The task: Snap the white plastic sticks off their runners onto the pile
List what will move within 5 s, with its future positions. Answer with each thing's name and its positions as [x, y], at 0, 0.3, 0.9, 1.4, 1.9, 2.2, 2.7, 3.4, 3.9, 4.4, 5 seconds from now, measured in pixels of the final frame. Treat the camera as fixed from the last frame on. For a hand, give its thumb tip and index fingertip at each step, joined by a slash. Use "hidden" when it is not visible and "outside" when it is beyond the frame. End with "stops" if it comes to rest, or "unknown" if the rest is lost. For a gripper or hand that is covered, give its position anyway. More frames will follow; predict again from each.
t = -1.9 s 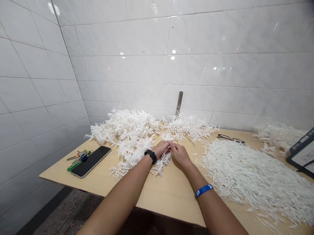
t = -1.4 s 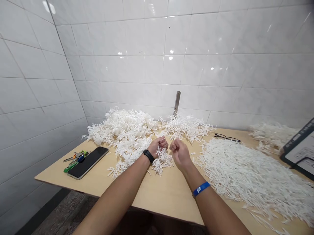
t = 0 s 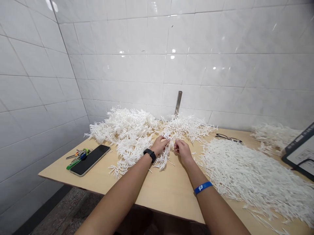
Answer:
white plastic runner with sticks: [166, 153] [166, 154] [165, 155] [165, 157] stops
left hand: [171, 140]/[168, 140] [173, 142]/[171, 143] [172, 141]/[170, 142] [169, 136]/[168, 147] [169, 135]/[173, 144] [172, 138]/[175, 145] [169, 137]/[167, 145] [167, 137]/[170, 139] [170, 138]/[172, 143] [172, 139]/[173, 145] [171, 139]/[169, 147]
right hand: [175, 139]/[177, 146] [179, 138]/[180, 145] [171, 141]/[172, 144] [170, 143]/[169, 148] [170, 143]/[169, 148] [169, 143]/[171, 148] [167, 145]/[168, 151] [199, 140]/[196, 139] [187, 139]/[184, 142] [184, 139]/[181, 143] [171, 141]/[172, 147]

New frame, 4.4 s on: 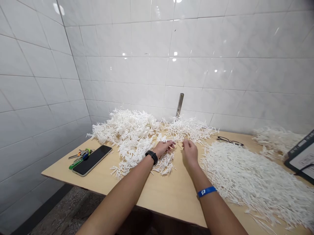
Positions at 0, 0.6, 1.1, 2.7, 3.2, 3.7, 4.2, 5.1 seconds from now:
white plastic runner with sticks: [166, 161] [166, 160] [166, 162] [165, 161] [164, 159] [163, 160] [160, 158] [163, 161]
left hand: [173, 141]/[174, 146] [173, 141]/[171, 149] [173, 139]/[177, 141] [170, 138]/[173, 146] [162, 133]/[169, 137] [169, 136]/[176, 141] [160, 133]/[167, 137] [170, 138]/[175, 142]
right hand: [185, 141]/[182, 145] [172, 143]/[173, 149] [170, 145]/[172, 154] [168, 146]/[170, 152] [193, 140]/[187, 141] [167, 146]/[167, 150] [171, 145]/[170, 150] [167, 147]/[166, 153]

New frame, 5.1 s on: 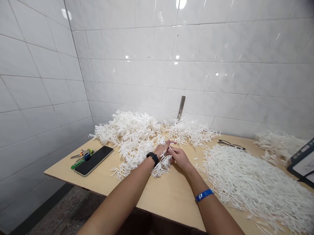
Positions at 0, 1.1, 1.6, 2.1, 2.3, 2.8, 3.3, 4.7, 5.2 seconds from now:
white plastic runner with sticks: [164, 163] [164, 162] [161, 160] [164, 163] [166, 164] [167, 168] [167, 164] [172, 166] [173, 165]
left hand: [171, 140]/[176, 144] [171, 139]/[177, 145] [162, 135]/[169, 142] unknown
right hand: [169, 149]/[168, 156] [172, 147]/[171, 153] [177, 148]/[178, 154] [180, 145]/[177, 145] [170, 148]/[170, 141] [167, 150]/[169, 147] [178, 143]/[174, 148] [174, 149]/[179, 152] [173, 149]/[176, 153]

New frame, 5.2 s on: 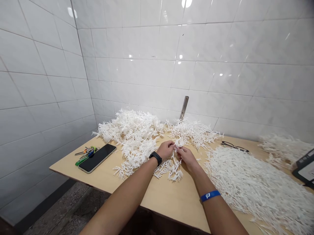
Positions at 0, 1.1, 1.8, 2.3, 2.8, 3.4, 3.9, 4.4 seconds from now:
white plastic runner with sticks: [175, 165] [176, 165] [173, 166] [175, 167] [168, 163] [168, 165] [170, 162] [170, 166]
left hand: [174, 145]/[176, 148] [175, 143]/[174, 146] [176, 141]/[172, 148] [179, 144]/[174, 149] [179, 143]/[183, 153] [174, 139]/[174, 148] [168, 135]/[174, 141] [174, 139]/[180, 142]

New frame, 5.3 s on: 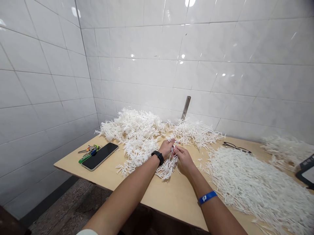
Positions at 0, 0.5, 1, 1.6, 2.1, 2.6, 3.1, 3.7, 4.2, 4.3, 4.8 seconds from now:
white plastic runner with sticks: [170, 164] [171, 164] [172, 166] [170, 166] [179, 161] [173, 166] [173, 164] [180, 166] stops
right hand: [173, 148]/[173, 155] [209, 147]/[201, 144] [179, 144]/[176, 150] [174, 148]/[175, 156] [208, 143]/[197, 141] [177, 145]/[177, 153] [204, 147]/[201, 146] [180, 143]/[177, 154] [180, 145]/[181, 152] [180, 145]/[181, 151] [176, 147]/[177, 154]

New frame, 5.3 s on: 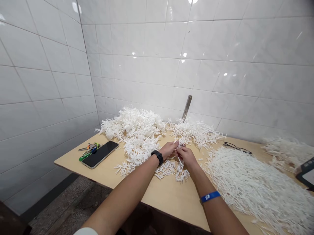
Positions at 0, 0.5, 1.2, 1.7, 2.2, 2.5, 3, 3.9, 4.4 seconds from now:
white plastic runner with sticks: [181, 166] [178, 160] [177, 163] [181, 159] [180, 165] [171, 162] [180, 164] [176, 163] [172, 156]
left hand: [179, 141]/[180, 151] [172, 134]/[176, 140] [180, 140]/[182, 146] [175, 136]/[179, 141] [182, 142]/[183, 147] [169, 134]/[171, 140] [175, 138]/[180, 140] [185, 150]/[183, 148] [173, 140]/[172, 142]
right hand: [176, 147]/[177, 154] [197, 142]/[191, 143] [176, 147]/[176, 154] [209, 146]/[197, 142] [178, 144]/[176, 152] [173, 147]/[173, 155] [203, 144]/[193, 144] [187, 142]/[183, 145] [178, 145]/[176, 150]

